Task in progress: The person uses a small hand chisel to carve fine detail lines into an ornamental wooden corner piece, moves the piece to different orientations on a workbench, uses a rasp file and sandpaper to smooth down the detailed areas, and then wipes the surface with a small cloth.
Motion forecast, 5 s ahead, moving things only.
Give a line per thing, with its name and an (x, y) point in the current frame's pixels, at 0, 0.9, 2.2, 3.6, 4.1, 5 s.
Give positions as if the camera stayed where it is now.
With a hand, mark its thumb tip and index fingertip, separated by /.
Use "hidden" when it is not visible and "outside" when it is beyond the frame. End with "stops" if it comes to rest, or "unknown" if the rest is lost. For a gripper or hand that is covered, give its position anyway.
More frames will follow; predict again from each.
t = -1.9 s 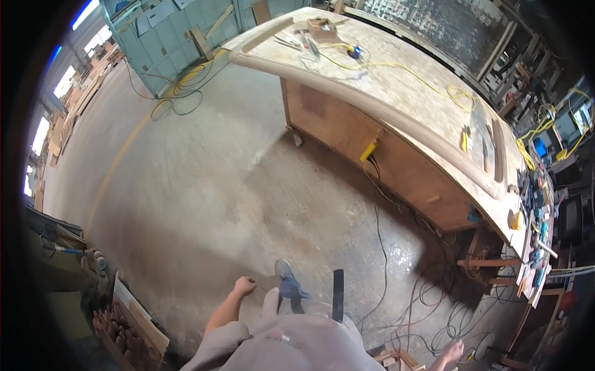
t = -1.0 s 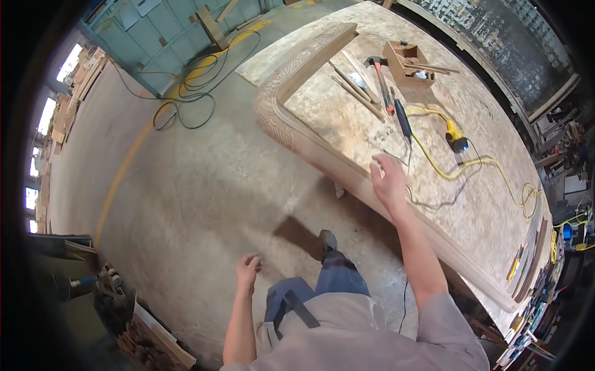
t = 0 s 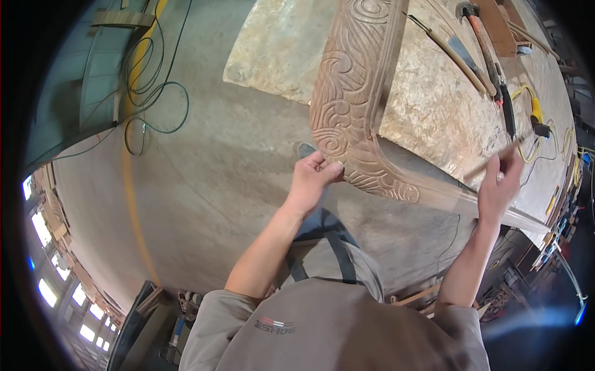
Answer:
carved L-shaped wooden piece: (351, 144) (348, 131) (362, 139) (356, 141) (354, 143) (354, 147)
small wooden-handled chisel: (491, 160) (344, 236) (282, 174) (265, 151) (272, 159) (275, 162)
left hand: (339, 163)/(342, 148) (323, 138)/(325, 134) (316, 149)/(389, 122) (302, 151)/(381, 132) (306, 150)/(385, 134) (307, 153)/(385, 135)
right hand: (496, 154)/(505, 151) (341, 235)/(346, 224) (276, 172)/(300, 166) (256, 152)/(283, 149) (260, 156)/(289, 161) (262, 160)/(290, 166)

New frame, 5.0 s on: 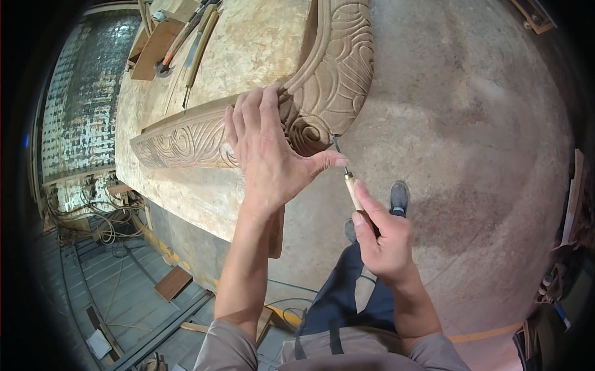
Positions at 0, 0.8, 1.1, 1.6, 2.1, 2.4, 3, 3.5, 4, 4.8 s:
small wooden-handled chisel: (358, 199) (342, 204) (332, 207) (314, 208) (293, 199) (360, 210) (346, 229) (342, 207) (331, 208) (476, 241)
left hand: (343, 159)/(278, 81) (336, 154)/(276, 81) (334, 158)/(278, 79) (330, 155)/(281, 83) (324, 149)/(280, 85) (322, 133)/(278, 79) (329, 150)/(271, 88) (334, 162)/(273, 90) (332, 157)/(274, 88) (327, 123)/(278, 88)
right hand: (358, 214)/(360, 180) (340, 217)/(346, 184) (329, 221)/(336, 184) (310, 219)/(321, 187) (287, 201)/(312, 176) (367, 213)/(388, 185) (346, 234)/(349, 212) (339, 216)/(342, 185) (329, 214)/(333, 180) (475, 245)/(477, 217)

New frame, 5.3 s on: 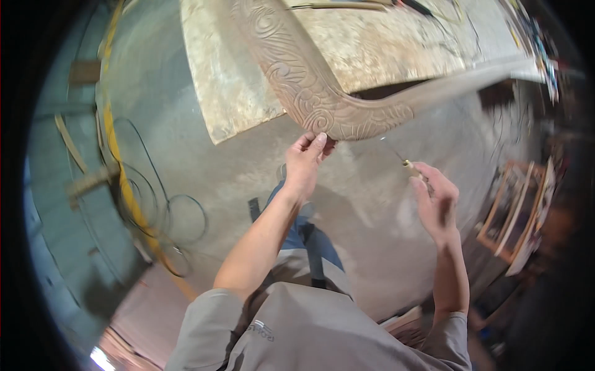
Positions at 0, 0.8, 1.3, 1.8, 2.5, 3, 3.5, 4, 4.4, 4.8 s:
carved L-shaped wooden piece: (329, 108) (339, 108) (336, 103) (334, 98) (333, 98) (334, 98) (333, 99) (334, 98) (334, 96) (329, 102)
small wooden-handled chisel: (416, 173) (380, 99) (383, 82) (379, 92) (375, 87) stops
left hand: (325, 136)/(326, 131) (351, 116)/(334, 102) (346, 106)/(333, 97) (345, 107)/(337, 94) (342, 106)/(338, 95) (344, 106)/(339, 94) (344, 107)/(338, 96) (345, 106)/(342, 96) (343, 105)/(340, 95) (332, 109)/(339, 98)
right hand: (417, 178)/(417, 163) (396, 95)/(365, 100) (423, 73)/(398, 76) (418, 78)/(397, 88) (412, 71)/(392, 83) (417, 72)/(395, 84) (418, 68)/(394, 83) (416, 65)/(392, 81) (416, 64)/(395, 81) (410, 72)/(393, 85)

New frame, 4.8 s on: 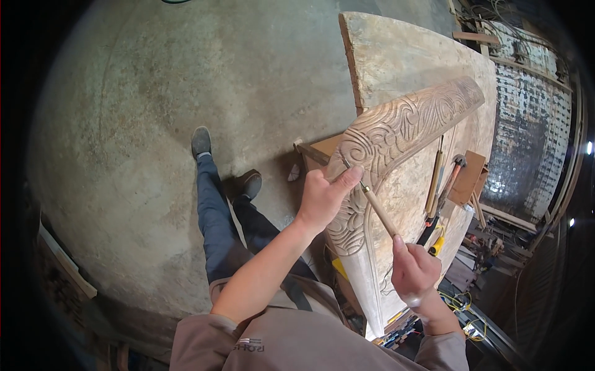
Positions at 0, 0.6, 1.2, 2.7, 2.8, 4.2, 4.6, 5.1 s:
left hand: (357, 166)/(361, 172) (361, 178)/(361, 168) (364, 179)/(364, 169) (360, 171)/(364, 168) stops
right hand: (399, 246)/(395, 235) (409, 259)/(402, 241) (412, 261)/(405, 242) (414, 247)/(406, 230) (413, 245)/(406, 229) (411, 261)/(403, 238) stops

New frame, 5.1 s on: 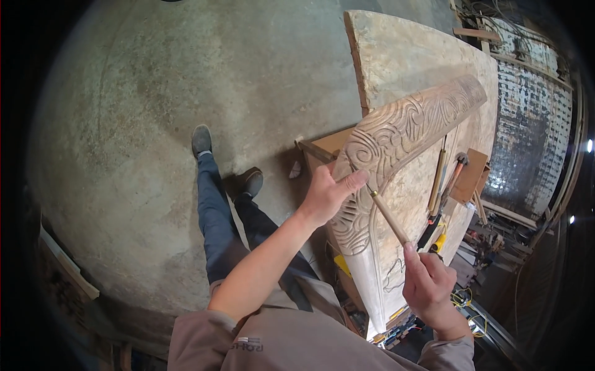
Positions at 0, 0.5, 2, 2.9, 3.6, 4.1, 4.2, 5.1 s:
carved L-shaped wooden piece: (366, 163) (365, 162) (367, 165) (368, 167) (369, 171) (366, 168) (366, 165) (378, 181)
small wooden-handled chisel: (390, 218) (384, 219) (382, 223) (399, 222) (397, 226) (388, 223) (386, 219) (409, 251)
left hand: (366, 175)/(368, 163) (363, 172)/(368, 169) (364, 169)/(367, 163) (350, 176)/(356, 155) (326, 145)/(343, 150) (342, 173)/(351, 149) (357, 176)/(356, 149) (328, 141)/(342, 140)
right hand: (414, 262)/(406, 242) (402, 263)/(399, 245) (395, 259)/(392, 243) (384, 254)/(389, 245) (393, 256)/(400, 243) (393, 253)/(399, 238) (393, 252)/(398, 236) (392, 269)/(389, 262)

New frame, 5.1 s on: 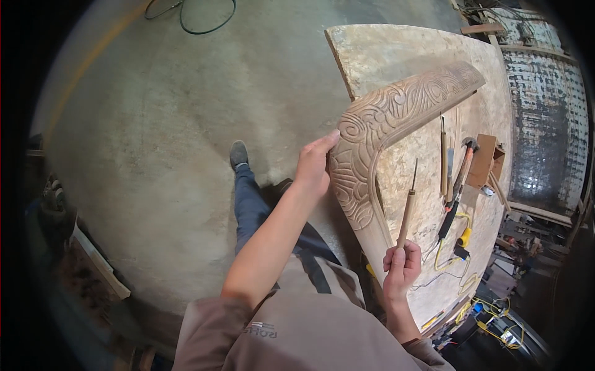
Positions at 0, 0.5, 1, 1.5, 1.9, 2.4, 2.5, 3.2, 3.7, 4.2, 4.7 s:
carved L-shaped wooden piece: (358, 144) (359, 149) (371, 148) (383, 161) (386, 155) (397, 158) (397, 158) (397, 158) (397, 158) (358, 145) (358, 139)
small wooden-handled chisel: (406, 215) (398, 218) (420, 204) (429, 183) (436, 197) (438, 193) (438, 193) (438, 193) (438, 193) (438, 193) (432, 178)
black corded rotary tool: (447, 223) (447, 223) (447, 223) (447, 223) (447, 223) (447, 223) (447, 223) (452, 225) (432, 243) (429, 245) (434, 248)
left hand: (332, 131)/(345, 131) (332, 130)/(338, 133) (330, 135)/(337, 132) (320, 123)/(324, 124) (320, 127)/(321, 130) (303, 131)/(302, 135) (294, 126)/(294, 128) (241, 188)/(242, 179) (369, 195)/(370, 182) (365, 136)/(332, 111) (365, 141)/(323, 108)
right hand: (401, 247)/(399, 241) (393, 246)/(391, 241) (402, 234)/(402, 226) (420, 198)/(421, 199) (418, 222)/(424, 220) (394, 256)/(392, 261) (405, 246)/(407, 249) (444, 227)/(449, 226) (424, 246)/(434, 241) (424, 246)/(432, 246) (412, 195)/(420, 191)

